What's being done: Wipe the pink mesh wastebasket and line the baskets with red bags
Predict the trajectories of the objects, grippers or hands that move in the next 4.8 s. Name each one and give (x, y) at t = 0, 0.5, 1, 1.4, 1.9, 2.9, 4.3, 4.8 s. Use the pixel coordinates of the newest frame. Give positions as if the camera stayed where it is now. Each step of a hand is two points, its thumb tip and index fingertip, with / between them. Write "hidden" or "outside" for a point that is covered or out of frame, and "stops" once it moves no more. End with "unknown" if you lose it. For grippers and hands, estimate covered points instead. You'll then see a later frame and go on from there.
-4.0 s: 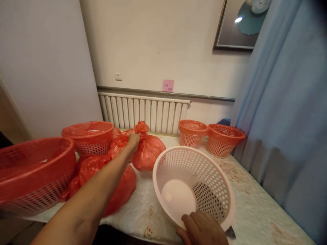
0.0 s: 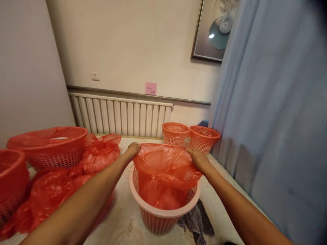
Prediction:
red bag with white contents: (165, 176) (164, 177) (164, 178) (164, 177) (165, 182) (164, 189) hidden hidden
red bag with white contents: (101, 154) (101, 154) (101, 154) (101, 154) (101, 154) (101, 154) (101, 153) (121, 159)

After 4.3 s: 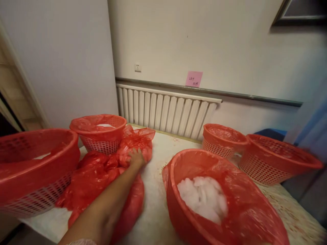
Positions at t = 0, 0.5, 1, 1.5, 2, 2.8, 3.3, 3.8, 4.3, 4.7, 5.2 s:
pink mesh wastebasket: hidden hidden (183, 122) (137, 145) (139, 145) stops
red bag with white contents: hidden hidden (185, 116) (136, 137) (140, 137) stops
red bag with white contents: (136, 146) (155, 159) (178, 200) (175, 190) (176, 189) (177, 186) (179, 179) (192, 204) stops
pink mesh wastebasket: (222, 143) (222, 143) (222, 143) (222, 143) (217, 143) (249, 171) outside outside outside outside hidden
empty red plastic bag: (225, 135) (225, 135) (225, 135) (225, 135) (221, 135) (266, 160) (278, 242) (222, 240) (221, 237) (222, 240) (227, 231)
left hand: (145, 157)/(141, 151) (163, 171)/(162, 169) (169, 218)/(172, 219) (168, 214)/(173, 211) unknown

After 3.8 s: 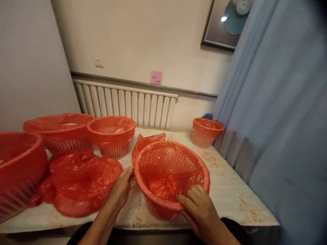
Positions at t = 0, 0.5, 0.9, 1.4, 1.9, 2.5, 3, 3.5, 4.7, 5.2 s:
pink mesh wastebasket: (170, 180) (172, 184) (171, 184) (173, 184) (172, 185) (165, 193) stops
empty red plastic bag: (171, 174) (171, 173) (169, 172) (172, 168) (172, 167) (170, 164) (171, 161) (169, 162) (172, 108) (196, 129)
left hand: (134, 168)/(138, 169) (145, 184)/(143, 182) (138, 173)/(134, 169) (152, 158)/(152, 156) (160, 182)/(165, 186) (164, 169)/(161, 175) (169, 169)/(164, 178) (152, 160)/(159, 162) (155, 143)/(159, 140) (175, 167)/(162, 136)
right hand: (180, 208)/(176, 201) (176, 212)/(174, 198) (176, 207)/(175, 196) (162, 219)/(168, 196) (168, 207)/(171, 195) (194, 186)/(187, 181) (203, 149)/(199, 148) (166, 153)/(163, 142) (175, 149)/(171, 133) (177, 141)/(166, 140)

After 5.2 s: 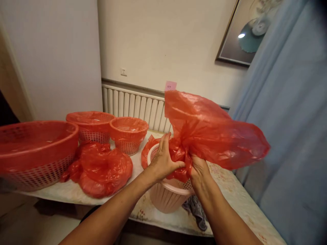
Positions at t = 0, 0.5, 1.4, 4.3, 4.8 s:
red bag with white contents: (148, 150) (148, 150) (148, 150) (159, 137) (166, 118)
empty red plastic bag: (204, 136) (185, 142) (172, 178) hidden hidden
left hand: (182, 162)/(174, 135) (166, 160)/(172, 163) (168, 171)/(166, 174) (158, 126)/(158, 126) (165, 104)/(166, 103)
right hand: (187, 140)/(177, 139) (185, 149)/(193, 137) (184, 160)/(188, 143) unknown

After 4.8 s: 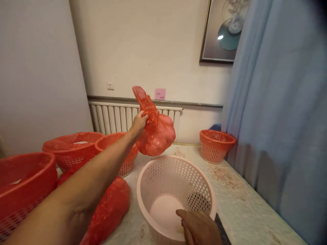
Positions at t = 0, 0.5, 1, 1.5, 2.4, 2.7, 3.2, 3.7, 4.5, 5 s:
red bag with white contents: (155, 131) (168, 156) (176, 181) (174, 187) (180, 189) (183, 199) (185, 201) (168, 197) (174, 193) (172, 182)
left hand: (150, 116)/(151, 114) (160, 125)/(161, 121) (171, 144)/(171, 144) (175, 165)/(174, 168) (149, 216)/(165, 198) (146, 232)/(151, 219) (158, 187)/(158, 183) (125, 203)/(127, 196) (143, 175)/(146, 174) (148, 155)/(148, 159)

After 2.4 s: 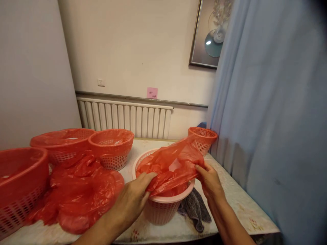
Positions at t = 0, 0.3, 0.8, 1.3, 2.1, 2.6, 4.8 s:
red bag with white contents: (170, 170) (172, 180) (174, 180) (160, 180) (165, 177) (163, 170) (165, 180)
left hand: (146, 190)/(158, 176) (144, 200)/(147, 192) (152, 169)/(152, 167) (124, 185)/(125, 180) (138, 163)/(141, 162) (142, 147)/(142, 151) unknown
right hand: (193, 166)/(192, 162) (203, 186)/(202, 181) (198, 187)/(197, 178) (197, 182)/(197, 178) (197, 168)/(192, 158) unknown

